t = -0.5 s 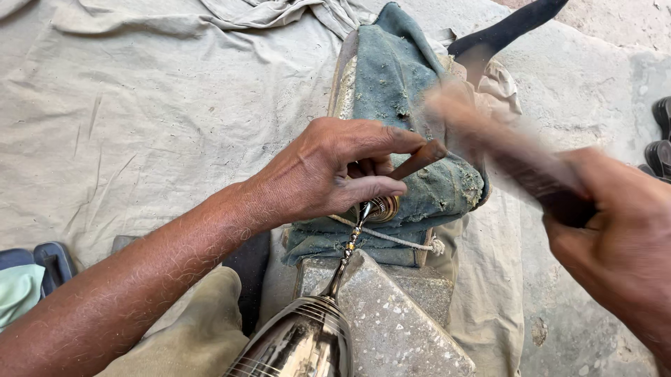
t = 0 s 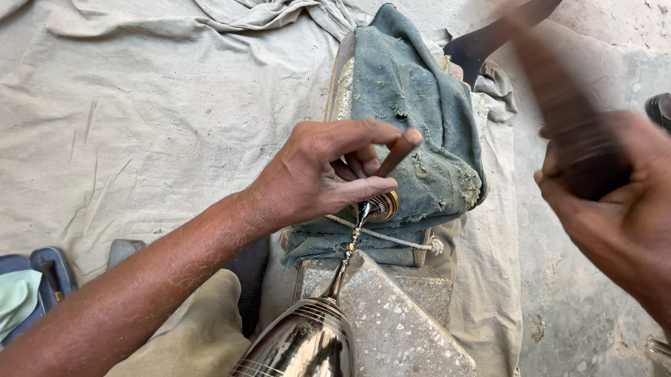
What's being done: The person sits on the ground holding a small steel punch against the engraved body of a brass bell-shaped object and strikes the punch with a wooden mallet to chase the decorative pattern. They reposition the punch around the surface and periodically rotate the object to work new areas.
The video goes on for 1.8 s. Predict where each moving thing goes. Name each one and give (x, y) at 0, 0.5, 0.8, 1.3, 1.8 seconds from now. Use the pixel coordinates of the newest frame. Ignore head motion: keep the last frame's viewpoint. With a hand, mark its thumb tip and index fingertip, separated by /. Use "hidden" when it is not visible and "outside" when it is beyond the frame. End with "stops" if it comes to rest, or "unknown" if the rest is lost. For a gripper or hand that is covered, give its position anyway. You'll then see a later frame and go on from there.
small steel punch: (396, 155) (386, 146) (375, 147) (364, 143) (285, 269)
dark wooden mallet stick: (561, 105) (513, 131) (543, 83) (623, 98) (471, 233)
left hand: (392, 190)/(408, 138) (384, 183)/(391, 131) (380, 181)/(384, 134) (373, 179)/(370, 126) (243, 320)/(325, 278)
right hand: (540, 166)/(548, 141) (555, 164)/(550, 145) (549, 146)/(557, 120) (553, 88)/(573, 73) (428, 341)/(424, 296)

